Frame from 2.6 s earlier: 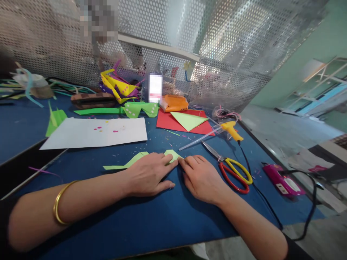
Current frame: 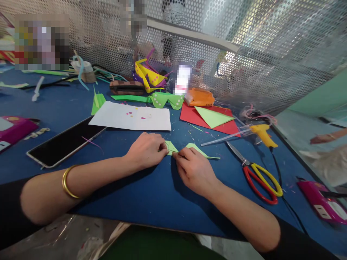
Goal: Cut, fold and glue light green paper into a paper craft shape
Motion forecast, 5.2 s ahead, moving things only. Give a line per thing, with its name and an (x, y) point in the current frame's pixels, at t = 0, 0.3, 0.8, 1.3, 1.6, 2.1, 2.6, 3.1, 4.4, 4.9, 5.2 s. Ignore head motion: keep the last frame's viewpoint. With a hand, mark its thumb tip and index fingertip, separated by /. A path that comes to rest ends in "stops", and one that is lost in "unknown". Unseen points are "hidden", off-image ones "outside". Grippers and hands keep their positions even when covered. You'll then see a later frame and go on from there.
light green folded paper glasses: (179, 151) (180, 151) (179, 151) (179, 150) (179, 150) (179, 150) (178, 150) (176, 149) (173, 145) (169, 145) (173, 140)
left hand: (166, 149)/(162, 153) (165, 149)/(162, 154) (163, 148)/(160, 153) (161, 147)/(156, 152) (161, 147)/(156, 151) (159, 148)/(155, 152) (151, 148)/(148, 152) (156, 150)/(152, 154) (158, 151)/(153, 154) (158, 149)/(159, 152) (163, 139)/(162, 144)
right hand: (178, 162)/(173, 158) (177, 162)/(173, 160) (177, 164)/(170, 156) (176, 163)/(169, 158) (173, 166)/(166, 153) (173, 166)/(164, 153) (170, 166)/(163, 152) (169, 164)/(161, 152) (168, 152)/(170, 158) (171, 148)/(172, 154) (180, 139)/(179, 145)

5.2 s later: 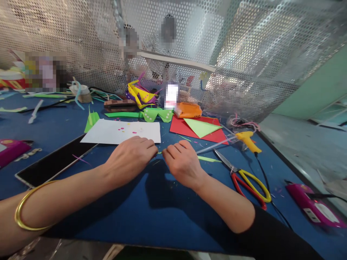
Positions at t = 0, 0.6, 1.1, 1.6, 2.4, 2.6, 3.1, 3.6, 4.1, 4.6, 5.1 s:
light green folded paper glasses: (161, 153) (181, 140) (185, 141) (196, 144) (200, 147) (202, 146) (201, 147) (196, 142) (190, 143) (182, 144) (178, 140)
left hand: (151, 153)/(151, 157) (175, 137)/(174, 142) (176, 136)/(173, 140) (177, 136)/(173, 144) (177, 139)/(172, 145) (181, 136)/(173, 146) (180, 141)/(173, 147) (174, 136)/(172, 141) (174, 138)/(172, 142) (179, 138)/(176, 143) (176, 135)/(173, 140)
right hand: (167, 152)/(167, 158) (186, 136)/(184, 141) (187, 134)/(184, 138) (186, 137)/(185, 142) (186, 140)/(186, 145) (187, 139)/(188, 145) (185, 140)/(188, 145) (189, 139)/(187, 142) (188, 139)/(184, 140) (187, 139)/(187, 144) (191, 137)/(191, 141)

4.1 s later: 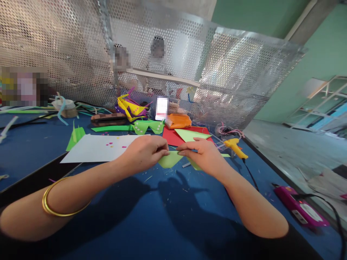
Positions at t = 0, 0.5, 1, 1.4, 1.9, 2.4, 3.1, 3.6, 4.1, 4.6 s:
light green folded paper glasses: (182, 156) (174, 157) (170, 153) (165, 152) (163, 152) (161, 153) (160, 144) (165, 125) (158, 136) (155, 138)
left hand: (166, 151)/(164, 155) (171, 151)/(169, 157) (168, 148)/(165, 153) (166, 148)/(162, 154) (169, 149)/(165, 152) (170, 151)/(166, 154) (157, 152)/(173, 151) (167, 135)/(163, 141) (171, 140)/(169, 144) (176, 146)/(173, 144)
right hand: (180, 151)/(177, 153) (179, 151)/(180, 157) (183, 149)/(183, 153) (183, 146)/(181, 148) (182, 147)/(182, 151) (179, 149)/(180, 154) (183, 148)/(185, 149) (189, 140)/(193, 144) (177, 148)/(185, 142) (174, 151)/(178, 147)

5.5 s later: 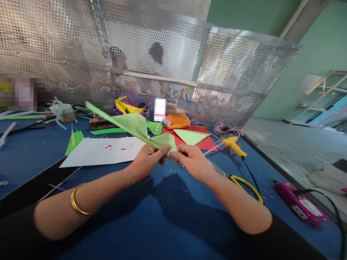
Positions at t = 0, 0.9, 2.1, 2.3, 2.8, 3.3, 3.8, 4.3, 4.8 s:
light green folded paper glasses: (149, 137) (141, 140) (137, 140) (137, 140) (149, 136) (156, 140) (160, 140) (159, 140) (173, 155)
left hand: (172, 147)/(166, 162) (172, 148)/(167, 164) (170, 146)/(165, 158) (169, 146)/(165, 159) (169, 143)/(164, 154) (166, 141)/(163, 151) (165, 139)/(160, 149) (160, 136)/(156, 147) (175, 154)/(169, 164)
right hand: (171, 153)/(176, 161) (172, 154)/(177, 161) (173, 153)/(176, 161) (172, 152)/(174, 159) (176, 149)/(178, 158) (175, 151)/(184, 157) (176, 152)/(182, 156) (177, 150)/(183, 157) (170, 157)/(172, 158)

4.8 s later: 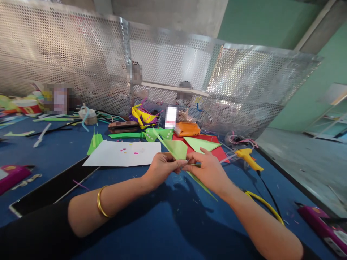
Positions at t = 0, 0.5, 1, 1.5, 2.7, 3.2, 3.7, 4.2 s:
light green folded paper glasses: (185, 162) (187, 167) (188, 169) (189, 170) (188, 169) (190, 164) (190, 164) (183, 174)
left hand: (188, 161)/(182, 171) (187, 158)/(181, 168) (187, 155)/(182, 165) (180, 147)/(176, 159) (184, 154)/(179, 162) (192, 161)/(184, 167) (192, 174)/(186, 176) (188, 181)/(182, 186)
right hand: (182, 164)/(185, 165) (183, 168)/(189, 169) (183, 168)/(183, 168) (183, 169)/(184, 171) (182, 168)/(184, 170) (184, 161)/(190, 161) (188, 152)/(192, 158) (197, 205)/(188, 201)

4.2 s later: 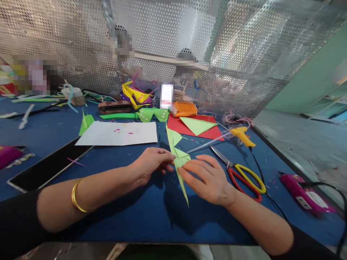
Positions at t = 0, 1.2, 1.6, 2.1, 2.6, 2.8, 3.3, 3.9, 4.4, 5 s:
light green folded paper glasses: (175, 149) (178, 161) stops
left hand: (180, 156)/(174, 161) (176, 184)/(179, 188) (179, 180)/(177, 185) (178, 179)/(174, 179) (178, 178)/(176, 167) (178, 179)/(177, 166) (178, 182)/(180, 175) (177, 182)/(178, 175) (177, 182)/(180, 181) (178, 197)/(179, 188)
right hand: (187, 176)/(179, 173) (182, 181)/(181, 185) (182, 180)/(180, 183) (183, 181)/(184, 174) (184, 180)/(185, 174) (185, 181)/(185, 175) (184, 180)/(185, 175) (184, 180)/(184, 175) (185, 180)/(184, 174) (187, 175)/(191, 170)

